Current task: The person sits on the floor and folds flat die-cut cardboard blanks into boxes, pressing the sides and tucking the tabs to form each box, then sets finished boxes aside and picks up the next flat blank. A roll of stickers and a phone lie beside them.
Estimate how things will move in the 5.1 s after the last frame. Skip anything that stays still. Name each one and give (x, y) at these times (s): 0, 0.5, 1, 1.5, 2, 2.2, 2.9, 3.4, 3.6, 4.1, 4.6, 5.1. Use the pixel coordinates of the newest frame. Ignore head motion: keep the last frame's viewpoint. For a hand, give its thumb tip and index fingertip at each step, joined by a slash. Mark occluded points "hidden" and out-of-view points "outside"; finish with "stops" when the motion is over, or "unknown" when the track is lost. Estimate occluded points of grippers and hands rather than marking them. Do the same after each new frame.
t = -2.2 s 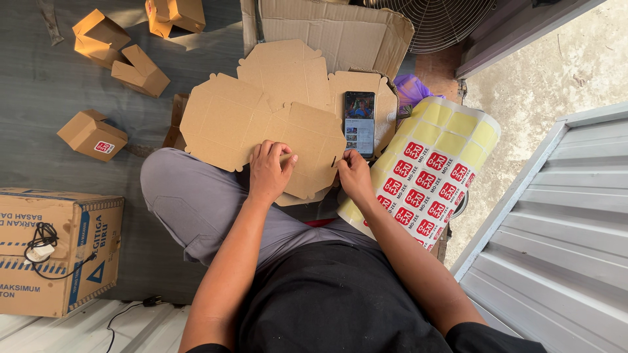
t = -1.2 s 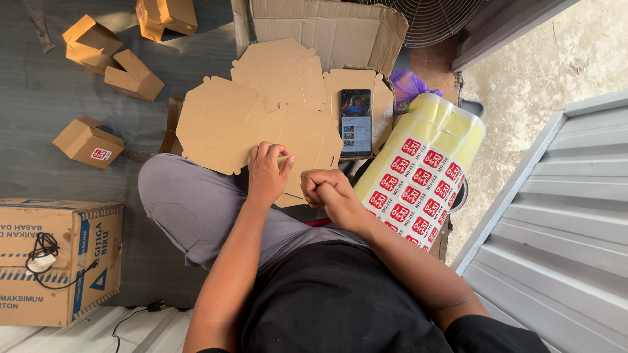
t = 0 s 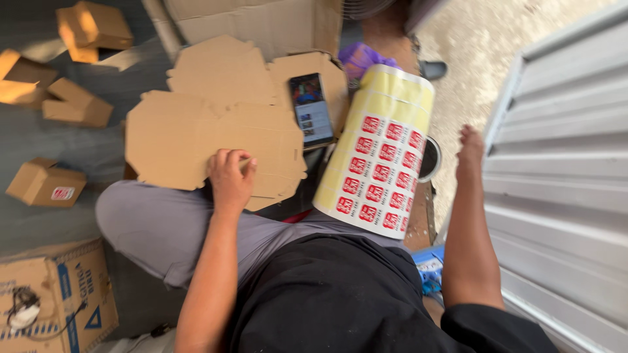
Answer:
stack of die-cut cardboard blanks: (216, 143) (224, 145) (226, 148) (254, 214) (248, 224) (248, 227) (247, 219) (251, 224) (249, 224) (241, 227) (238, 239) (240, 240)
left hand: (254, 162)/(246, 157) (167, 145)/(111, 137) (149, 149)/(143, 146) (220, 234)/(212, 213) (201, 230)/(200, 225) (201, 226)/(205, 226) (200, 219)/(200, 218) (207, 218)/(211, 224) (208, 218)/(210, 222) (206, 223)/(209, 226) (202, 245)/(209, 249) (213, 252)/(211, 242)
right hand: (470, 121)/(462, 116) (435, 105)/(440, 91) (413, 130)/(416, 116) (276, 190)/(284, 138) (262, 199)/(272, 167) (261, 198)/(272, 167) (259, 195)/(272, 166) (260, 197)/(272, 171) (260, 196)/(273, 170) (245, 221)/(250, 198) (228, 242)/(207, 255) (237, 237)/(221, 244)

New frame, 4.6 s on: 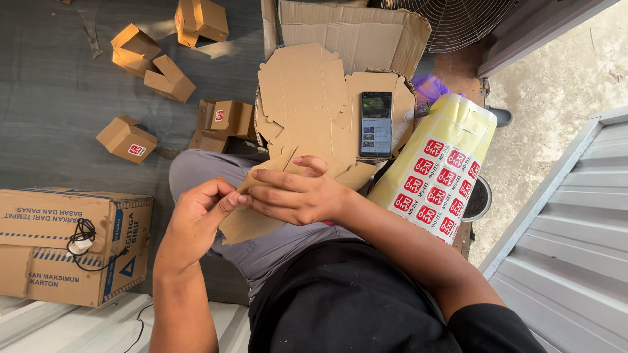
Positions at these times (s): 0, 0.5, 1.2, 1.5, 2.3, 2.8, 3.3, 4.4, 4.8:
stack of die-cut cardboard blanks: (270, 196) (272, 197) (277, 191) (280, 189) (280, 170) (288, 166) (290, 172) (311, 120) (312, 159)
left hand: (238, 195)/(242, 202) (246, 201)/(246, 193) (250, 199)/(246, 194) (250, 194)/(247, 191) (212, 173)/(207, 172) (216, 164)/(209, 170) (214, 172)/(206, 176) (262, 63)/(256, 48) (254, 141)/(259, 120)
right hand: (263, 193)/(243, 197) (271, 192)/(256, 193) (271, 207)/(279, 206) (267, 200)/(269, 191) (323, 219)/(316, 218) (526, 172)/(524, 170) (512, 183)/(511, 184) (538, 163)/(544, 162) (419, 171)/(440, 117)

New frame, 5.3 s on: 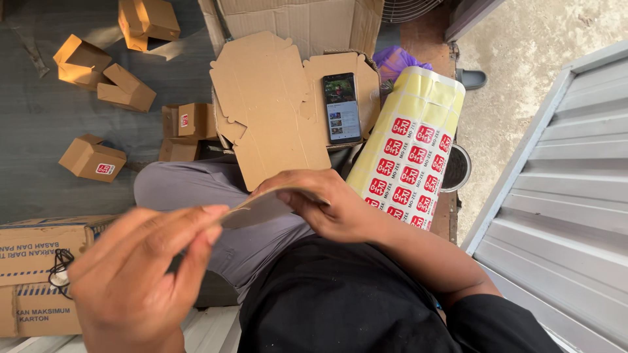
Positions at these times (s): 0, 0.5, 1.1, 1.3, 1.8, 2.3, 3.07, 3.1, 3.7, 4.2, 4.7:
stack of die-cut cardboard blanks: (265, 201) (252, 192) (291, 208) (325, 225) hidden hidden (207, 127) (213, 130) (229, 115) (231, 118) hidden
left hand: (211, 228)/(203, 209) (233, 232)/(208, 200) (160, 319)/(238, 211) (221, 267)/(256, 198) (263, 185)/(237, 179) (258, 173)/(234, 158) (251, 144)/(212, 129) (251, 144)/(206, 129) (281, 179)/(240, 158) (282, 178)/(253, 155) (262, 169)/(255, 167)
right hand: (295, 207)/(266, 196) (251, 216)/(277, 145) (258, 222)/(293, 164) (293, 193)/(319, 159) (290, 191)/(311, 128) (295, 171)/(287, 163) (310, 152)/(329, 113) (312, 151)/(332, 112) (308, 178)/(322, 140) (305, 177)/(311, 139) (323, 156)/(324, 151)

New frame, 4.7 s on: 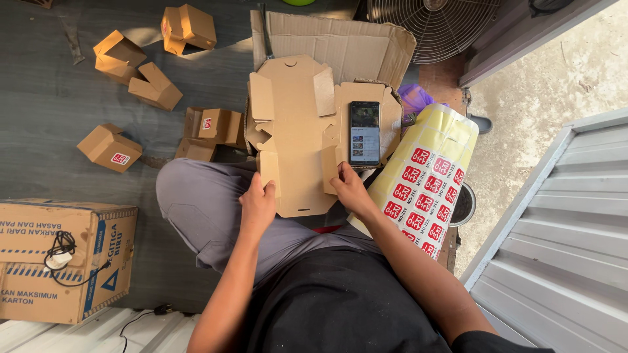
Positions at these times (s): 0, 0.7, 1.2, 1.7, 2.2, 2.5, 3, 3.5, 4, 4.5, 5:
brown cardboard clamshell box blank: (295, 137) (299, 132) (354, 113) (291, 102) (365, 102) (425, 82) (436, 106) (452, 99) (437, 103) (421, 97) (391, 111)
left hand: (273, 182)/(267, 180) (261, 183)/(259, 167) (328, 223)/(330, 192) (274, 178)/(268, 186) (312, 212)/(331, 188) (349, 214)/(340, 199) (334, 174)/(324, 179) (354, 171)/(339, 174) (351, 176)/(343, 177) (370, 187)/(341, 131) (369, 204)/(352, 163)
right hand: (331, 178)/(331, 173) (343, 182)/(326, 171) (349, 173)/(358, 145) (342, 193)/(386, 155) (342, 193)/(338, 177) (366, 172)/(361, 152) (357, 166)/(357, 141) (367, 165)/(363, 142) (371, 163)/(363, 143) (360, 169)/(348, 148) (366, 184)/(363, 138)

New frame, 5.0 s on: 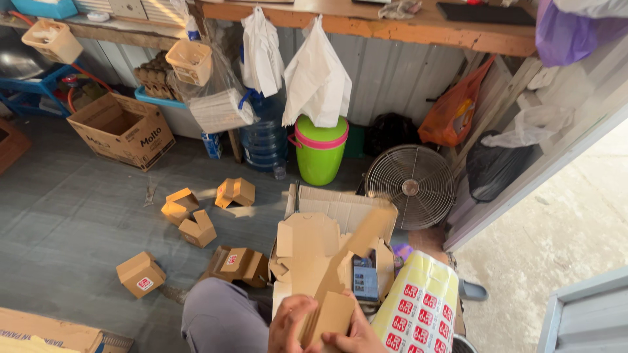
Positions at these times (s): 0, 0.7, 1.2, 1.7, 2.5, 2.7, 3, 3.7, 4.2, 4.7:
brown cardboard clamshell box blank: (341, 275) (300, 334) (318, 342) (322, 343) (326, 342) (325, 343) (327, 346) (340, 333) (360, 341) (361, 343)
left hand: (321, 339)/(311, 306) outside outside outside outside outside outside outside/(309, 303) (304, 337)/(311, 328) outside/(328, 333)
right hand: (329, 333)/(329, 295) outside outside outside outside outside outside (353, 337)/(327, 323) outside outside

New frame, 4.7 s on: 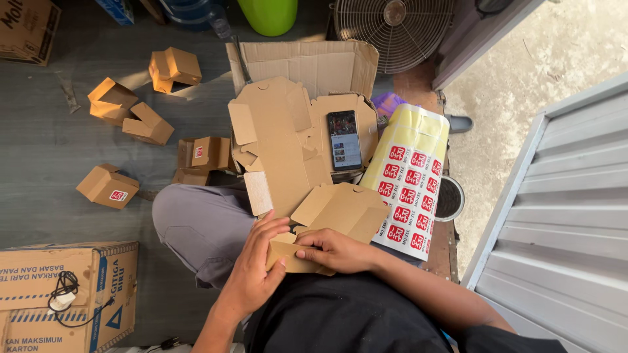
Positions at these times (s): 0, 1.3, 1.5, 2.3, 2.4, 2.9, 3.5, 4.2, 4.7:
brown cardboard clamshell box blank: (324, 226) (318, 229) (318, 227) (316, 228) (317, 228) (318, 227) (272, 217) (292, 154) (305, 145)
left hand: (285, 259)/(286, 227) (279, 264)/(280, 244) (281, 261)/(276, 241) (280, 269)/(264, 252) (280, 272)/(265, 255) (290, 263)/(282, 242) (274, 265)/(257, 238) (279, 203)/(260, 208) (289, 196)/(272, 201)
right hand: (297, 254)/(295, 260) (299, 258)/(293, 257) (298, 257)/(293, 256) (295, 260)/(290, 259) (296, 261)/(290, 261) (296, 260)/(299, 257) (293, 230)/(287, 217) (304, 193)/(298, 176) (310, 189)/(306, 167)

